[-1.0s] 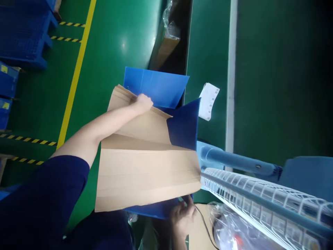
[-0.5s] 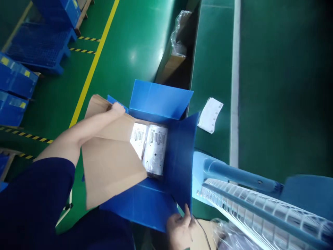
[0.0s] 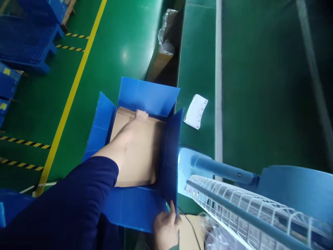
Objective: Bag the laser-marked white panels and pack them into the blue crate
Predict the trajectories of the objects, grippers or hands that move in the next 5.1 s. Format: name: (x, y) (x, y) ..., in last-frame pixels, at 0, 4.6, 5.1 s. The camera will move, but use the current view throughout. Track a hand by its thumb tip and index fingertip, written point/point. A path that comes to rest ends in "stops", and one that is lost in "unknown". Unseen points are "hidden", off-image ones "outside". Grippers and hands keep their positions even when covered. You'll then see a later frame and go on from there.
creased brown cardboard sheet: (136, 149) (121, 172) (121, 172)
blue crate with flaps: (136, 153) (118, 198) (118, 198)
left hand: (146, 118)/(146, 116) outside outside
right hand: (164, 213)/(176, 200) outside unknown

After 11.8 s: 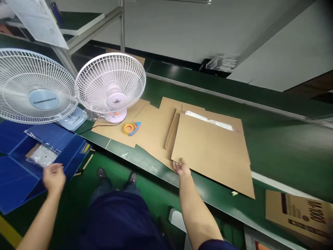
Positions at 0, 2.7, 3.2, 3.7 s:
flat brown cardboard sheet: (213, 151) hidden (52, 149) (63, 148)
blue crate with flaps: (39, 163) (46, 149) (50, 149) (44, 148)
right hand: (180, 159)/(180, 159) (83, 140)/(82, 137) (84, 143)/(87, 138) (80, 142)/(82, 138)

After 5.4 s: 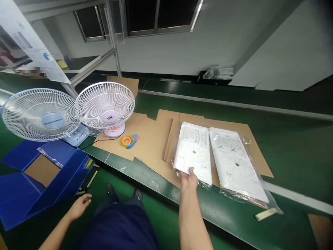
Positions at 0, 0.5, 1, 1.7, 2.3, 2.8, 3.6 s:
bagged white vented panel: (194, 151) (157, 158) (111, 166) (19, 215) (23, 180) (70, 159) (80, 155)
blue crate with flaps: (44, 177) (44, 177) (44, 177) (44, 177) (58, 163) (55, 163) (54, 163)
left hand: (94, 201)/(94, 198) (118, 177)/(120, 167) (97, 205)/(91, 199) outside/(28, 218) (26, 181)/(24, 186) (71, 164)/(71, 166) (80, 160)/(77, 163)

